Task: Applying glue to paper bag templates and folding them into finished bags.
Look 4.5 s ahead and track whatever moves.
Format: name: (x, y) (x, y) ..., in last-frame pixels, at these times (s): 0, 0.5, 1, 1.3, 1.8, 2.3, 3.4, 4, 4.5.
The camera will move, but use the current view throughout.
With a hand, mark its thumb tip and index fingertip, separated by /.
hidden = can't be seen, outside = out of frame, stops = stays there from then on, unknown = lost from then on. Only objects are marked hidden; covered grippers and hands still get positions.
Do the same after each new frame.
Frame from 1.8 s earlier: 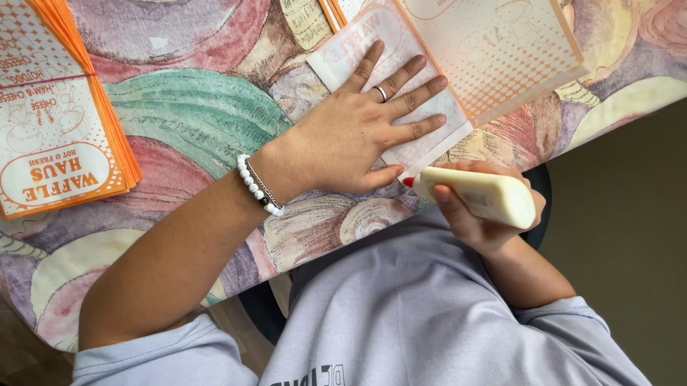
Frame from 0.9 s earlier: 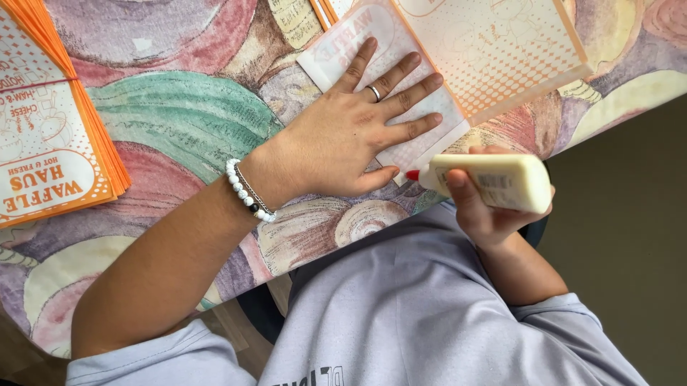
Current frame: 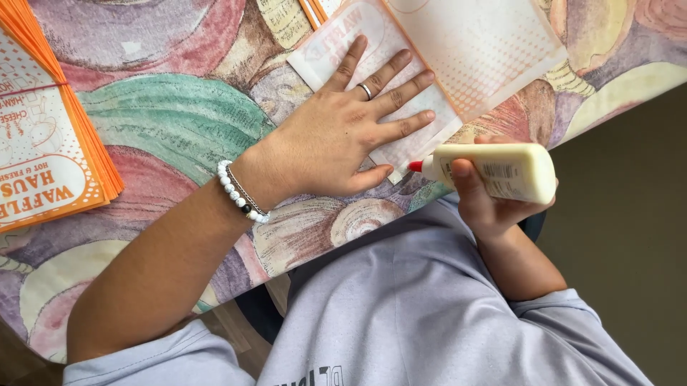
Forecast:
white glue bottle with red nozzle: (494, 172) (509, 160) (556, 122) (581, 111) outside (551, 192) (524, 202) (597, 169) (603, 164)
orange and white Waffle Haus paper bag template: (427, 62) (425, 62) (424, 62) (430, 63) (426, 91) (453, 80) stops
left hand: (397, 172)/(436, 115) (393, 173)/(435, 117) (391, 172)/(436, 116) (393, 174)/(436, 115) (437, 125)/(452, 120) (441, 173)/(464, 138) (433, 185)/(465, 134) stops
right hand: (470, 154)/(549, 169) (488, 144)/(558, 152) (531, 112)/(605, 125) (565, 98)/(611, 107) outside/(678, 94) (502, 187)/(532, 171) (486, 190)/(564, 202) (563, 152)/(624, 170) (572, 149)/(640, 170)

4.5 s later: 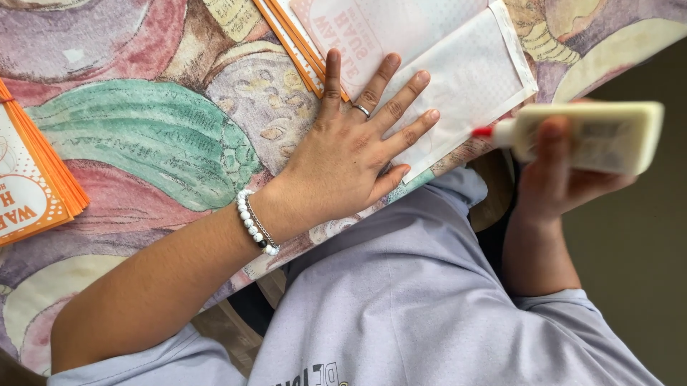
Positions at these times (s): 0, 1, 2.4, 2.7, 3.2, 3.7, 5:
white glue bottle with red nozzle: (580, 137) (630, 101) (670, 11) outside stops
orange and white Waffle Haus paper bag template: (419, 59) (420, 58) (421, 63) (436, 71) (503, 173) (428, 197) (465, 125)
left hand: (411, 172)/(439, 117) (412, 172)/(439, 117) (415, 173)/(427, 134) (409, 171)/(426, 133) (305, 53)/(316, 17) (418, 125)/(433, 132) (394, 115)/(403, 90)
right hand: (556, 122)/(628, 139) (612, 92)/(665, 105) outside (478, 42)/outside (596, 118)/(535, 108) (512, 130)/(486, 67) (498, 96)/outside

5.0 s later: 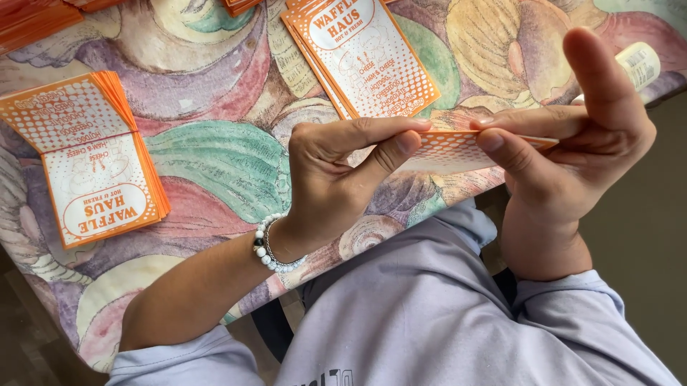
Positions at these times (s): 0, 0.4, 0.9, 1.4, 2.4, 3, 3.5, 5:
orange and white Waffle Haus paper bag template: (462, 148) (436, 128) (469, 138) (468, 125) (483, 155) (461, 153) (463, 158) hidden
orange and white Waffle Haus paper bag template: (365, 56) (365, 56) (365, 56) (365, 56) (365, 56) (365, 56) (365, 56) (405, 62)
left hand: (414, 138)/(420, 123) (369, 103)/(376, 71) (395, 121)/(394, 116) (381, 107)/(380, 96) (424, 178)/(432, 141) (416, 223)/(423, 163) (407, 231)/(419, 164) (408, 169)/(416, 128)
right hand: (485, 132)/(583, 31) (450, 149)/(524, 40) (505, 148)/(541, 45) (503, 114)/(559, 45) (496, 113)/(498, 108) (438, 153)/(434, 145) (534, 119)/(517, 117) unknown

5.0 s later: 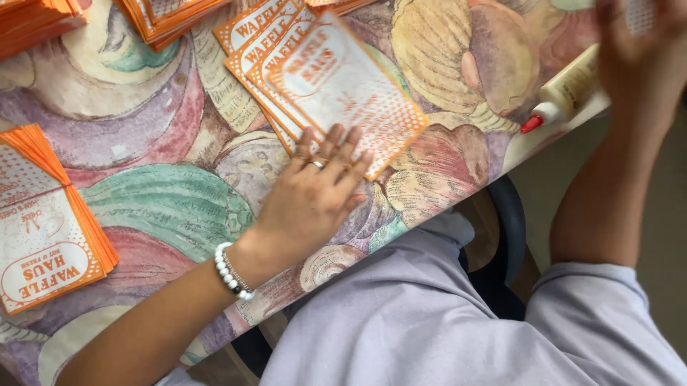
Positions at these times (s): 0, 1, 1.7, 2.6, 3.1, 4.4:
white glue bottle with red nozzle: (572, 86) (572, 86) (572, 86) (617, 77) (493, 193) (438, 217)
orange and white Waffle Haus paper bag template: (346, 94) (338, 136) (376, 122) (399, 119) (392, 120) (389, 126)
left hand: (366, 198)/(372, 154) (325, 201)/(334, 202) (361, 170)/(375, 132) (376, 175)/(397, 141) (380, 193)/(398, 147) (381, 200)/(399, 146)

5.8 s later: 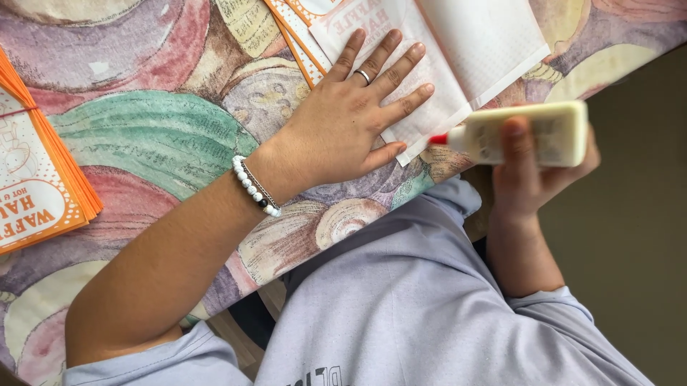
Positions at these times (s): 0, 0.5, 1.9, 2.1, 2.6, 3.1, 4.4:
white glue bottle with red nozzle: (521, 135) (569, 112) (508, 145) (542, 131) (569, 111) (639, 88) (509, 151)
orange and white Waffle Haus paper bag template: (440, 48) (443, 50) (441, 54) (442, 57) (443, 47) (414, 60) (432, 44)
left hand: (405, 150)/(431, 88) (406, 150)/(433, 87) (405, 150)/(433, 89) (406, 149)/(434, 88) (408, 150)/(434, 87) (413, 140)/(427, 94) (419, 141)/(446, 107)
right hand: (516, 122)/(555, 129) (566, 103)/(621, 110) (514, 134)/(568, 137) (540, 121)/(591, 125) (573, 100)/(617, 110) outside/(635, 65) (489, 138)/(525, 133)

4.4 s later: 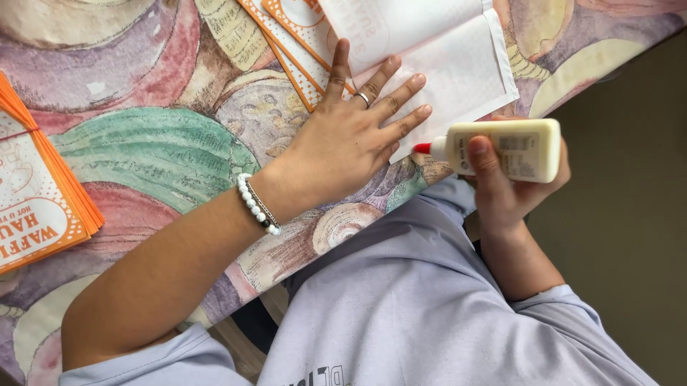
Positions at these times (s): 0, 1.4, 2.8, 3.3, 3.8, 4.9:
white glue bottle with red nozzle: (497, 150) (543, 134) (589, 118) (603, 109) (602, 113) (620, 83)
right hand: (477, 138)/(513, 132) (525, 121)/(590, 126) (574, 107)/(636, 120) (591, 95)/(648, 110) (591, 97)/(641, 113) (631, 67)/(616, 76)

